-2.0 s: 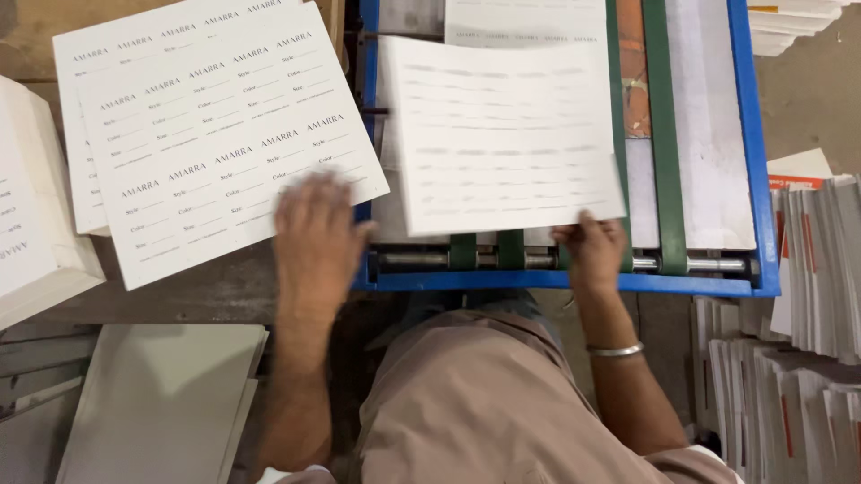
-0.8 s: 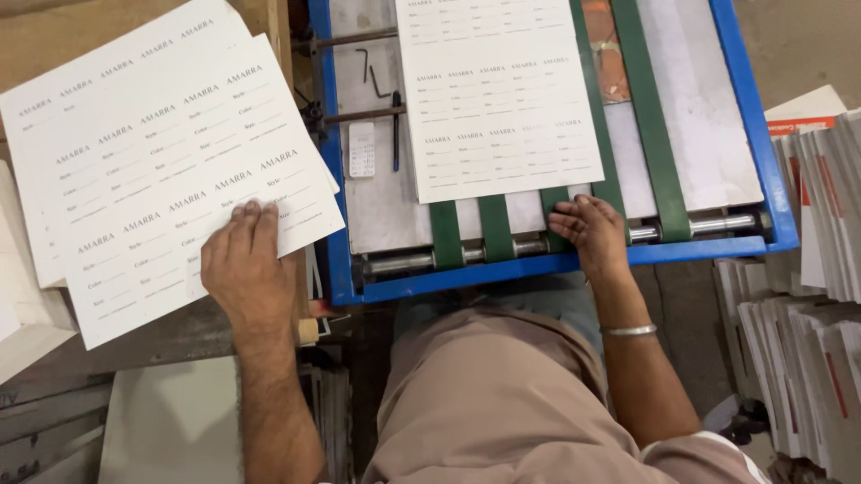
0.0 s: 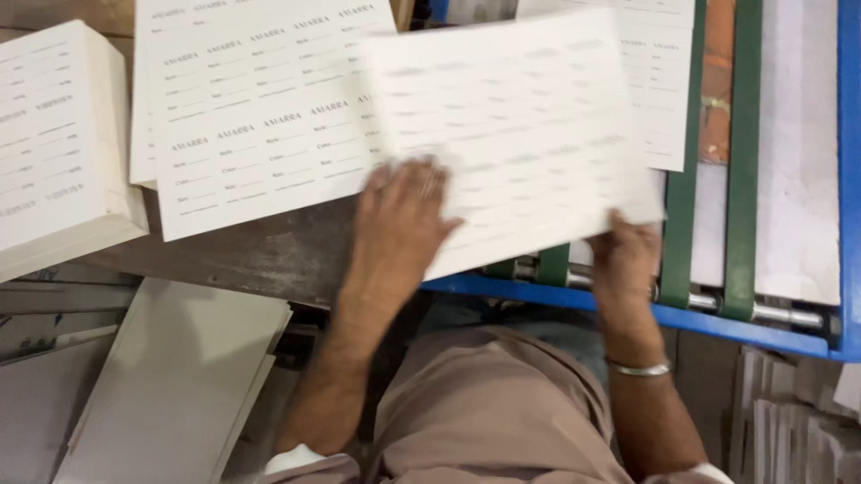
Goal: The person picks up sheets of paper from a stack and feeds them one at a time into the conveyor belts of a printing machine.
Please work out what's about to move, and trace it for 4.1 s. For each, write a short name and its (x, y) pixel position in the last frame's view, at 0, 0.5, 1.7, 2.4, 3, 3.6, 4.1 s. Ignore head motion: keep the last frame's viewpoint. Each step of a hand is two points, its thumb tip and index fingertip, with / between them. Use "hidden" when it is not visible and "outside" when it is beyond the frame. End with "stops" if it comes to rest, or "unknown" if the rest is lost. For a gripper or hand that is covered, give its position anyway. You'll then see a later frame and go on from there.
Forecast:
white printed label sheet: (509, 141) (580, 201) (596, 103) (596, 103) hidden hidden hidden
white printed label sheet: (276, 110) (273, 124) (418, 137) (585, 197) (580, 155) (598, 112) (598, 112)
white printed label sheet: hidden hidden (244, 124) (265, 131) (267, 138) (373, 130) (589, 139)
white printed label sheet: hidden hidden hidden hidden hidden (201, 120) (260, 111)
left hand: (460, 221)/(440, 169) (353, 180)/(360, 160) (483, 237)/(486, 190) (349, 192)/(352, 168) (341, 190)/(342, 173) (467, 229)/(458, 172) (368, 179)/(353, 144)
right hand: (616, 219)/(612, 207) (645, 276)/(645, 267) (513, 225)/(498, 207) (658, 266)/(660, 261) (640, 219)/(634, 213) (540, 241)/(525, 219) (660, 207)/(660, 205)

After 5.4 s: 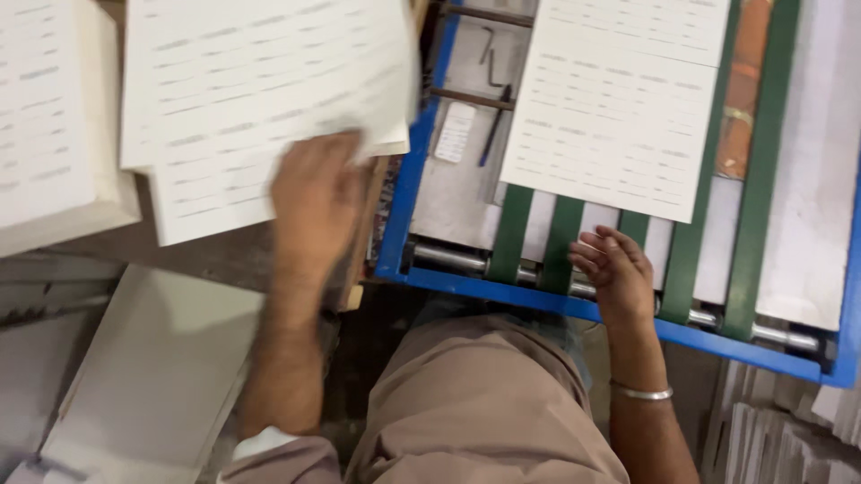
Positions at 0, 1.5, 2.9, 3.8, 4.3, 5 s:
white printed label sheet: (276, 101) (612, 163) (621, 56) hidden hidden hidden
white printed label sheet: hidden (288, 97) (599, 208) (602, 143) (612, 107) (612, 107)
white printed label sheet: hidden hidden (277, 106) (282, 107) (431, 136) (615, 178)
white printed label sheet: hidden hidden hidden hidden (215, 100) (263, 95)
left hand: (351, 165)/(359, 132) (377, 192)/(374, 157) (361, 194)/(364, 161) (369, 205)/(359, 166) (488, 265)/(489, 213) (350, 182)/(352, 146)
right hand: (610, 236)/(598, 226) (648, 236)/(640, 230) (674, 280)/(676, 271) (669, 229)/(654, 230) (521, 253)/(503, 229) (699, 270)/(697, 258)

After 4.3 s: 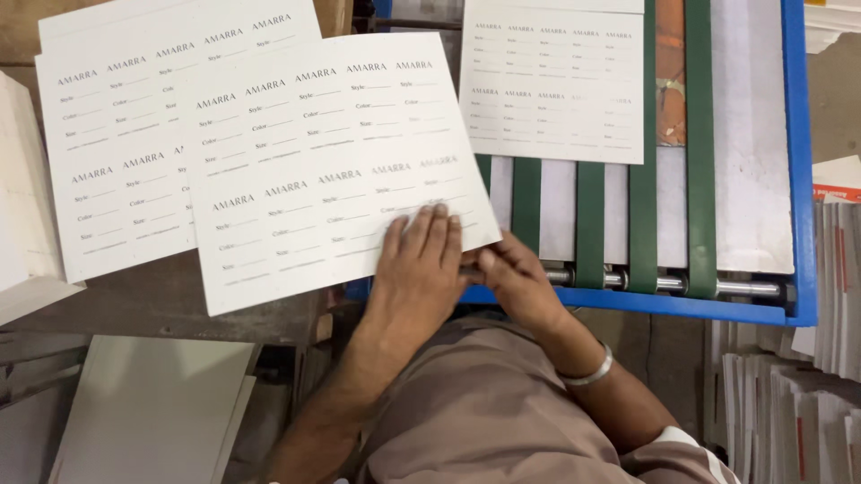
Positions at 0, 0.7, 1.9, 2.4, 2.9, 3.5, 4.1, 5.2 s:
white printed label sheet: (336, 172) (559, 166) (570, 70) (570, 70) (570, 70) hidden hidden hidden
white printed label sheet: (141, 148) (193, 134) (184, 138) (455, 145) (561, 168) (556, 113) (589, 78) (589, 78)
white printed label sheet: hidden hidden hidden (188, 121) (199, 130) (199, 133) (424, 141) (553, 124)
left hand: (458, 266)/(450, 216) (303, 208)/(298, 171) (288, 219)/(281, 184) (412, 232)/(381, 187) (315, 200)/(318, 188) (297, 224)/(285, 188) (459, 270)/(447, 219) (311, 219)/(307, 187)
right hand: (487, 249)/(467, 228) (666, 234)/(663, 223) (590, 189)/(580, 183) (574, 196)/(564, 188) (622, 239)/(619, 237) (604, 193)/(591, 191) (535, 210)/(526, 211) (590, 192)/(575, 192)

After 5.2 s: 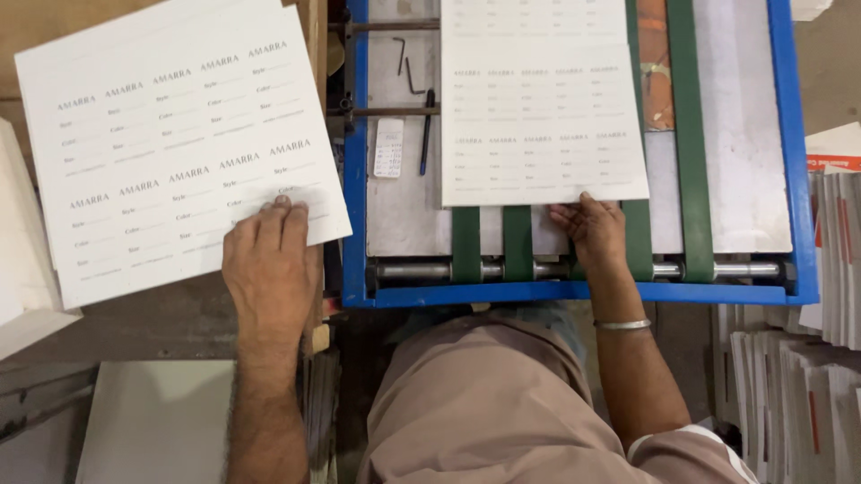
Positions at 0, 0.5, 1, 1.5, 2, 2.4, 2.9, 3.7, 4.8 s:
white printed label sheet: (541, 128) (553, 100) (553, 100) (553, 100) (553, 100) hidden hidden hidden hidden
white printed label sheet: (186, 159) (369, 160) (582, 191) (536, 192) (546, 119) (551, 70) (554, 15) (554, 15) hidden
white printed label sheet: hidden (191, 176) (191, 176) (191, 176) (185, 142) (199, 133) (203, 129) (534, 111) (572, 17)
white printed label sheet: hidden hidden hidden hidden hidden hidden hidden (182, 154) (210, 162)
left hand: (306, 236)/(300, 205) (427, 254)/(425, 220) outside/(663, 476) (445, 341)/(435, 301) (280, 213)/(275, 201) (269, 207)/(272, 202) (272, 208)/(268, 196) (356, 240)/(320, 196) (285, 234)/(276, 217)
right hand: (586, 190)/(572, 191) (494, 256)/(484, 227) (623, 239)/(619, 230) (606, 240)/(597, 229) (591, 185)/(580, 183) (578, 140)/(562, 140) (578, 128)/(561, 130) (602, 179)/(596, 180) (584, 159)/(568, 163)

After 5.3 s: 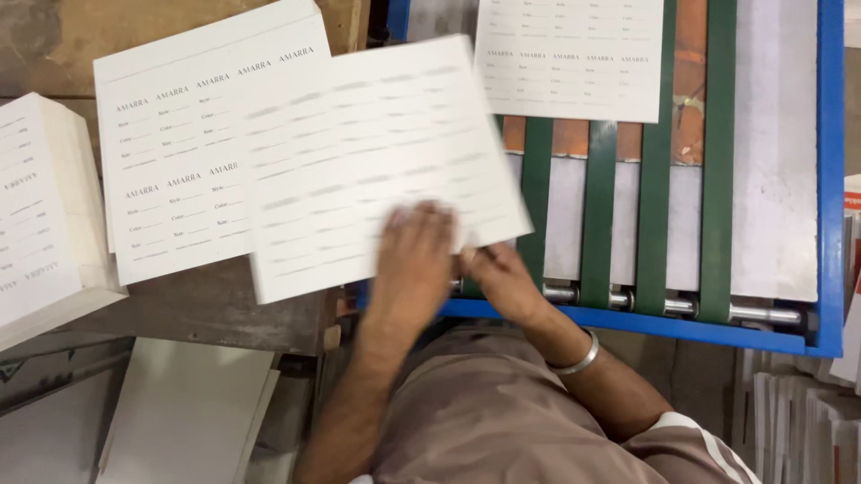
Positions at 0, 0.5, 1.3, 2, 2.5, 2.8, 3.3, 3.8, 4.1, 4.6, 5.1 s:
white printed label sheet: (379, 168) (568, 147) (556, 54) (556, 54) (556, 54) (556, 54) hidden hidden hidden hidden hidden
white printed label sheet: (188, 159) (221, 147) (237, 154) (577, 138) (569, 152) (571, 130) (547, 80) (547, 80) (547, 80) (547, 80) hidden
white printed label sheet: hidden hidden hidden (210, 163) (239, 174) (244, 173) (299, 185) (557, 151) (566, 177) (574, 133) (544, 81)
white printed label sheet: hidden hidden hidden hidden hidden hidden (162, 180) (250, 159) (248, 156) (257, 153) (252, 160)
left hand: (443, 247)/(446, 206) (313, 227)/(313, 193) (301, 238)/(294, 203) (334, 214)/(330, 178) (336, 224)/(339, 210) (335, 230)/(334, 206) (390, 245)/(381, 202) (353, 228)/(334, 192) (336, 222)/(333, 200) (347, 219)/(335, 197) (335, 224)/(327, 187)
right hand: (471, 246)/(461, 225) (619, 216)/(618, 208) (566, 207)/(555, 200) (649, 203)/(647, 200) (629, 214)/(622, 208) (617, 195)/(606, 192) (501, 241)/(488, 221) (652, 211)/(652, 200) (645, 242)/(644, 231) (631, 193)/(619, 193) (544, 219)/(532, 205)

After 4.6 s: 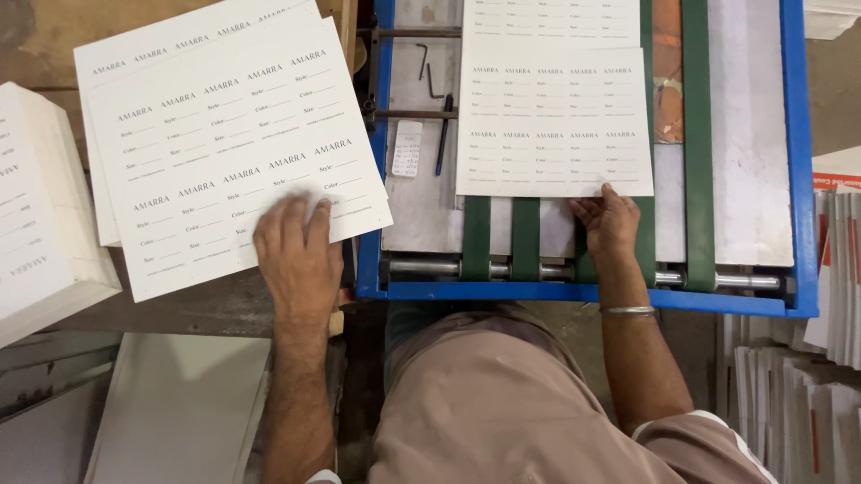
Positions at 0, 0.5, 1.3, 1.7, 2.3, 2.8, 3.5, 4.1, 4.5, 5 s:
white printed label sheet: (553, 124) (527, 67) (527, 67) (527, 67) hidden hidden hidden hidden hidden hidden
white printed label sheet: (235, 159) (231, 165) (549, 163) (543, 143) (550, 82) (550, 82) (550, 82) (550, 82) hidden hidden
white printed label sheet: hidden hidden (215, 163) (233, 174) (225, 164) (473, 156) (544, 152) (544, 96) stops
white printed label sheet: hidden hidden hidden hidden hidden (223, 167) (228, 173) (218, 168) (372, 157) (560, 165)
left hand: (332, 222)/(318, 199) (319, 227)/(309, 191) (318, 217)/(310, 194) (324, 227)/(320, 215) (311, 228)/(306, 196) (394, 241)/(370, 204) (318, 226)/(320, 208) (306, 230)/(304, 194) (457, 257)/(445, 215) (321, 218)/(322, 192)
right hand: (609, 181)/(597, 182) (528, 211)/(515, 198) (620, 226)/(620, 215) (605, 203)/(600, 197) (557, 209)/(548, 199) (578, 201)/(578, 201) (609, 209)/(605, 206) (568, 206)/(557, 201) (501, 219)/(494, 219) (632, 225)/(634, 215)

